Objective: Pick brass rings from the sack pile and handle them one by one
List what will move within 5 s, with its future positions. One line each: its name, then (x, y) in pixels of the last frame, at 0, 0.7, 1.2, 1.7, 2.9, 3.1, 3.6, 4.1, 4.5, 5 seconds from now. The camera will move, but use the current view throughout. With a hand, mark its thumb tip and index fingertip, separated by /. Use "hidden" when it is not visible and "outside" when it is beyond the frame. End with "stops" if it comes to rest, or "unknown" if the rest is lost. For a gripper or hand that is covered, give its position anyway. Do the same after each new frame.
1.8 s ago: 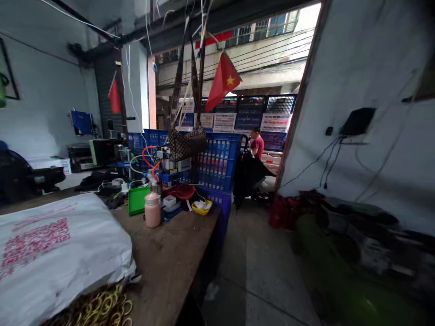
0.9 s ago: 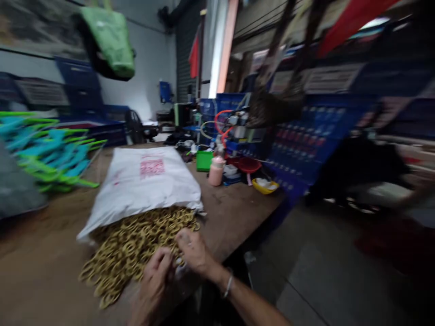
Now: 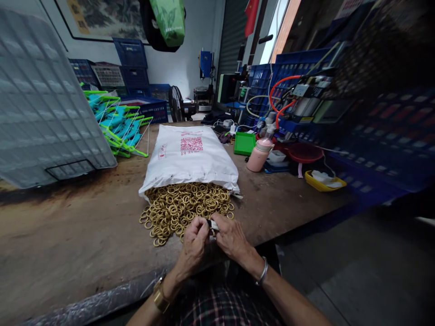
small white-handled trimming knife: (214, 225) (237, 206) (234, 202) (233, 203) (215, 219) (215, 224) (210, 230) (233, 213) (234, 213) (209, 225)
handful of brass rings: (210, 234) (201, 249) (202, 249) (204, 250) (201, 243) (203, 238) (200, 242) (196, 246) (194, 245) (196, 241)
left hand: (209, 221)/(208, 232) (206, 226)/(211, 237) (208, 231)/(207, 235) (211, 231)/(210, 241) (206, 224)/(206, 234) (205, 223)/(205, 232) (205, 228)/(203, 237) (201, 226)/(203, 234) (197, 227)/(198, 232) (200, 227)/(201, 235)
right hand: (222, 228)/(211, 226) (237, 208)/(235, 208) (235, 207)/(234, 206) (235, 207)/(233, 205) (208, 218)/(210, 227) (211, 223)/(210, 230) (215, 233)/(208, 230) (232, 214)/(233, 214) (233, 213)/(231, 213) (201, 223)/(201, 231)

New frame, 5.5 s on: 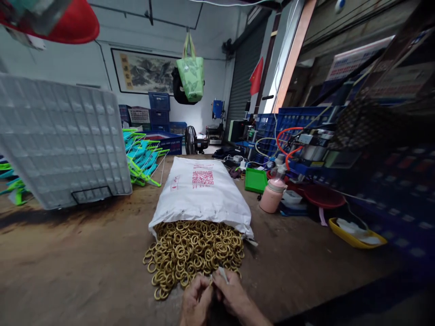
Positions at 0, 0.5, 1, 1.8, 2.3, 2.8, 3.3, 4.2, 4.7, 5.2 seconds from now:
small white-handled trimming knife: (222, 273) (222, 280) (220, 292) (230, 274) (226, 256) (232, 258) (220, 271) (221, 282) (212, 287) (226, 282)
handful of brass rings: (207, 308) (210, 317) (210, 312) outside (196, 319) (198, 306) (208, 294) (205, 303) (205, 309) (187, 320)
left hand: (215, 283)/(216, 296) (213, 288)/(210, 301) (211, 286)/(212, 298) (216, 299)/(215, 310) (201, 290)/(203, 292) (203, 276)/(203, 286) (209, 277)/(210, 281) (206, 283)/(207, 294) (207, 287)/(205, 298) (191, 285)/(193, 298)
right hand: (211, 271)/(217, 285) (211, 281)/(213, 290) (220, 293)/(218, 301) (231, 279)/(226, 275) (229, 259)/(223, 256) (223, 257)/(225, 268) (210, 271)/(216, 288) (213, 277)/(214, 288) (218, 297)/(209, 297) (224, 283)/(220, 283)

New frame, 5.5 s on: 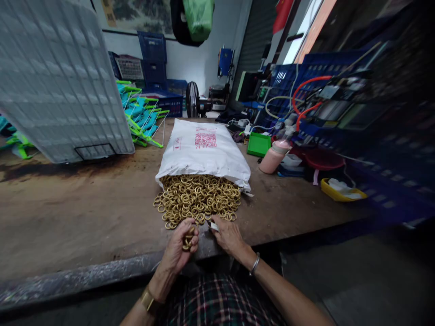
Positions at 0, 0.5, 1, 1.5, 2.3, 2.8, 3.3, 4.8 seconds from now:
small white-handled trimming knife: (213, 225) (214, 223) (211, 221) (216, 225) (212, 233) (219, 224) (220, 208) (217, 219)
handful of brass rings: (188, 240) (188, 244) (197, 244) (206, 244) (207, 240) (206, 251) (196, 246) (203, 236)
left hand: (192, 223)/(194, 222) (191, 224)/(191, 233) (206, 230)/(205, 237) (209, 232)/(208, 238) (207, 229)/(205, 237) (213, 242)/(209, 253) (202, 229)/(203, 227) (210, 224)/(208, 230)
right hand: (214, 228)/(210, 223) (214, 225)/(213, 225) (206, 222)/(209, 232) (208, 226)/(211, 233) (214, 238)/(208, 239) (222, 230)/(216, 227) (221, 209)/(218, 209) (210, 219)/(215, 227)

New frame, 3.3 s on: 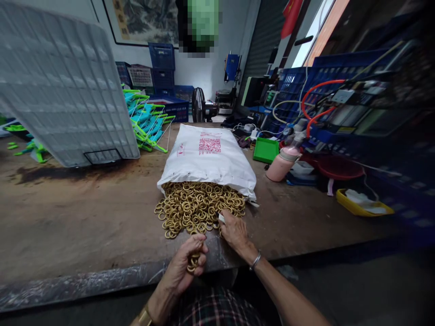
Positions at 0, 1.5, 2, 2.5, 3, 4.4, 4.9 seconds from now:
small white-handled trimming knife: (222, 218) (218, 231) (221, 230) (211, 243) (213, 227) (214, 218) (210, 222)
handful of brass rings: (194, 261) (202, 250) (202, 264) (205, 251) (197, 265) (194, 234) (192, 237)
left hand: (201, 242)/(202, 239) (210, 237)/(208, 243) (208, 238)/(208, 247) (208, 236)/(205, 245) (202, 240)/(204, 250) (194, 221)/(196, 222) (193, 225)/(196, 227)
right hand: (222, 220)/(220, 220) (210, 231)/(215, 240) (212, 230)/(215, 240) (215, 247)/(208, 246) (216, 230)/(212, 229) (199, 216)/(202, 220) (199, 223)/(199, 228)

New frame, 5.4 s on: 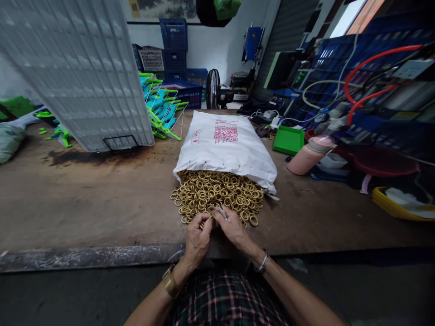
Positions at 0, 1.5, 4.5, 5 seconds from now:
small white-handled trimming knife: (222, 213) (216, 224) hidden (228, 225)
handful of brass rings: (203, 225) (209, 230) hidden (213, 236)
right hand: (213, 211)/(215, 219) (222, 229)/(215, 225) unknown

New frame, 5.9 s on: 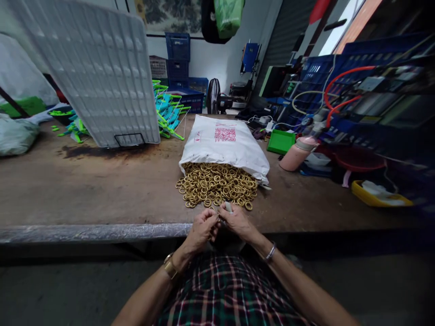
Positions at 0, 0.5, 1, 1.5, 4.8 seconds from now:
small white-handled trimming knife: (228, 207) (232, 207) (232, 210) (226, 216) (244, 263)
right hand: (217, 208)/(221, 215) (222, 208)/(225, 215) (225, 208)/(224, 214) (228, 220)/(221, 220) (248, 264)/(233, 251)

